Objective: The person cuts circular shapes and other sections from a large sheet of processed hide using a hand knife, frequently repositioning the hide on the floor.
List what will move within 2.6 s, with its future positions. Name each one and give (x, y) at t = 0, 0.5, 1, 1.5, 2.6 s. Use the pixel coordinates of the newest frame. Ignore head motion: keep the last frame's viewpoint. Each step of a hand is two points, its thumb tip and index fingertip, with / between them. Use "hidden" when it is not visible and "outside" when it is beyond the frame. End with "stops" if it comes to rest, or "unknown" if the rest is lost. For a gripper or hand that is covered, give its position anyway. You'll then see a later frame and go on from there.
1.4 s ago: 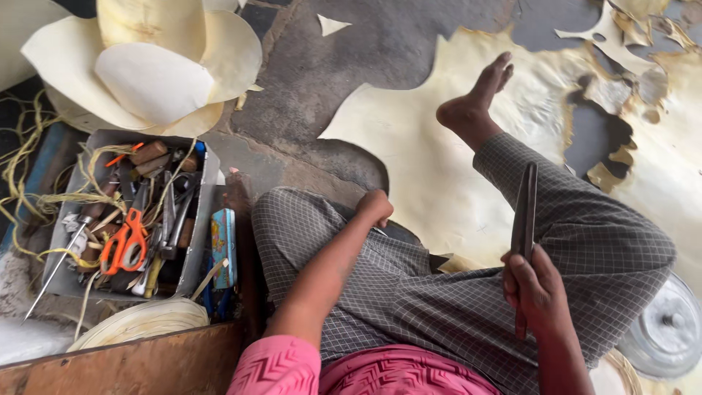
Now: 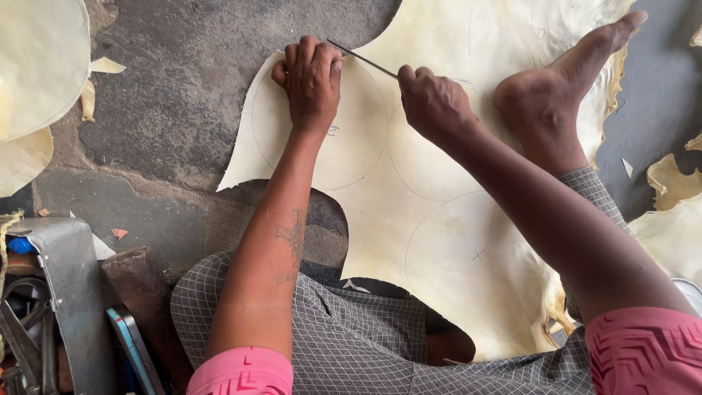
long dark hand knife: (389, 74) (405, 105) (416, 153) (412, 155) (406, 197)
large cream hide sheet with drawn circles: (433, 170) (437, 183) (443, 196) (447, 201) (465, 198)
left hand: (339, 60)/(339, 58) (338, 66)/(336, 66) (339, 81)/(334, 79) (371, 100)/(364, 102) (370, 106)/(361, 102)
right hand: (407, 88)/(416, 86) (418, 119)/(426, 122) (422, 166)/(430, 175) (420, 173)/(428, 181) (406, 203)/(408, 215)

